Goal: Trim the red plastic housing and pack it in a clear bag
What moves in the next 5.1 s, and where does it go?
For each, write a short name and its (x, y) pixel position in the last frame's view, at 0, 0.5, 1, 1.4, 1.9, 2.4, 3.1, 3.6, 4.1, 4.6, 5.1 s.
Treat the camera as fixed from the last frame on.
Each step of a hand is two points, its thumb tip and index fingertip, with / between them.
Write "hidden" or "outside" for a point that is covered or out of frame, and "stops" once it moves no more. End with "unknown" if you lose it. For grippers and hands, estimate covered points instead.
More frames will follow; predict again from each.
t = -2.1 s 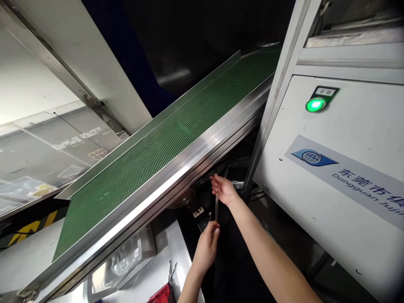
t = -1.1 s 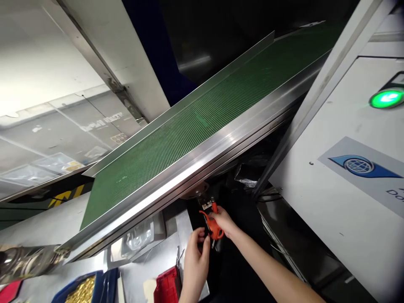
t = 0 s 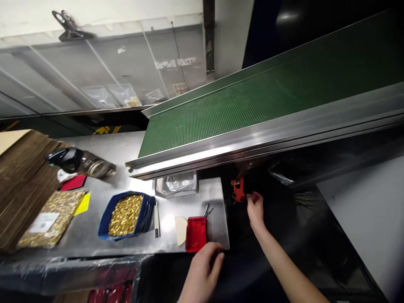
red plastic housing: (196, 234) (198, 240) outside outside outside outside outside outside outside outside outside
metal nail clippers: (208, 210) (208, 210) (208, 210) (208, 210) (208, 210) (208, 210) (208, 210) (208, 210) (208, 210) (208, 210) (216, 221)
left hand: (222, 254)/(225, 251) (192, 249)/(189, 238) outside/(232, 279) outside outside/(261, 298) outside/(264, 302) outside/(259, 298) outside/(264, 300) outside/(264, 302) outside/(256, 287) outside/(250, 289)
right hand: (246, 193)/(247, 192) (203, 239)/(208, 245) (236, 264)/(239, 272) (231, 256)/(234, 279) (233, 250)/(239, 274) (236, 253)/(241, 277) (241, 249)/(248, 273) (242, 249)/(243, 273) (243, 252)/(241, 275) (226, 223)/(223, 221) (218, 222)/(218, 220)

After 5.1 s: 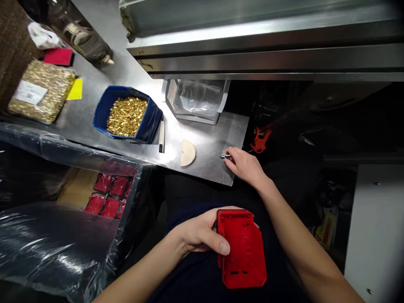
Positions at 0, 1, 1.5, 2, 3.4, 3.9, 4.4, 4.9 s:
red plastic housing: (241, 249) (242, 234) (244, 232) (239, 242) (241, 249) (242, 246) (234, 219) (240, 222)
metal nail clippers: (226, 157) (239, 211) (250, 187) (240, 168) (246, 212) (222, 153) stops
left hand: (228, 260)/(253, 221) (254, 246)/(256, 218) (248, 239)/(252, 217) (235, 228)/(250, 211) (244, 238)/(257, 234) (246, 245)/(253, 212) (243, 204)/(234, 194) (240, 202)/(239, 186)
right hand: (227, 158)/(226, 157) (243, 219)/(239, 216) (251, 194)/(248, 187) (238, 175)/(240, 168) (258, 217)/(254, 210) (218, 158)/(223, 154) (244, 240)/(245, 232) (242, 244)/(241, 245)

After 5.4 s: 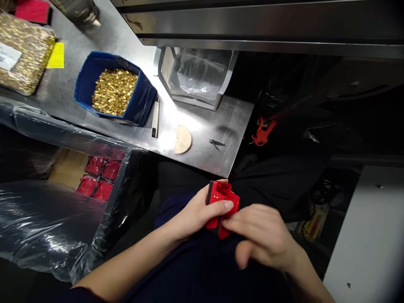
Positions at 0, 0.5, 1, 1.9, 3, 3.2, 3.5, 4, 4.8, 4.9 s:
red plastic housing: (222, 206) (171, 266) (182, 269) (182, 272) (184, 272) (184, 271) (183, 272) (180, 275) stops
metal nail clippers: (217, 143) (219, 147) (224, 209) (219, 234) (219, 227) (219, 227) (217, 228) (213, 230) stops
left hand: (235, 204)/(231, 186) (158, 251)/(223, 253) (170, 253)/(221, 271) (173, 253)/(221, 277) (168, 265)/(223, 285) (168, 267)/(224, 285) (166, 270)/(226, 288) (167, 273)/(224, 293) (166, 278)/(225, 291) (165, 280)/(224, 291)
right hand: (235, 245)/(230, 226) (216, 152)/(217, 148) (228, 217)/(223, 203) (228, 243)/(221, 236) (225, 241)/(221, 227) (224, 242)/(221, 228) (222, 242)/(220, 230) (218, 242)/(217, 234) (219, 245)/(215, 233) (219, 245)/(216, 234)

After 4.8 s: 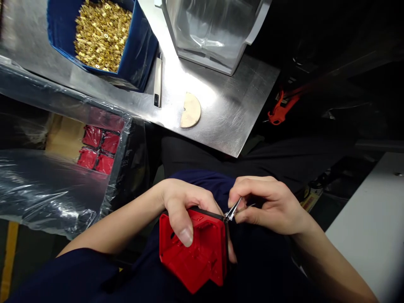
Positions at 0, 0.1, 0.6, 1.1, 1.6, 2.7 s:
red plastic housing: (193, 249) (193, 249) (192, 249) (193, 260) (208, 176) (253, 167)
metal nail clippers: (233, 210) (233, 210) (241, 212) (233, 140) (222, 122) (235, 116)
left hand: (179, 253)/(243, 265) (179, 254)/(242, 266) (178, 258)/(242, 268) (135, 298)/outside (197, 170)/(221, 146) (260, 147)/(268, 145)
right hand: (233, 222)/(231, 210) (234, 222)/(232, 211) (242, 220)/(243, 213) (231, 147)/(232, 140) (224, 130)/(228, 115) (250, 173)/(245, 170)

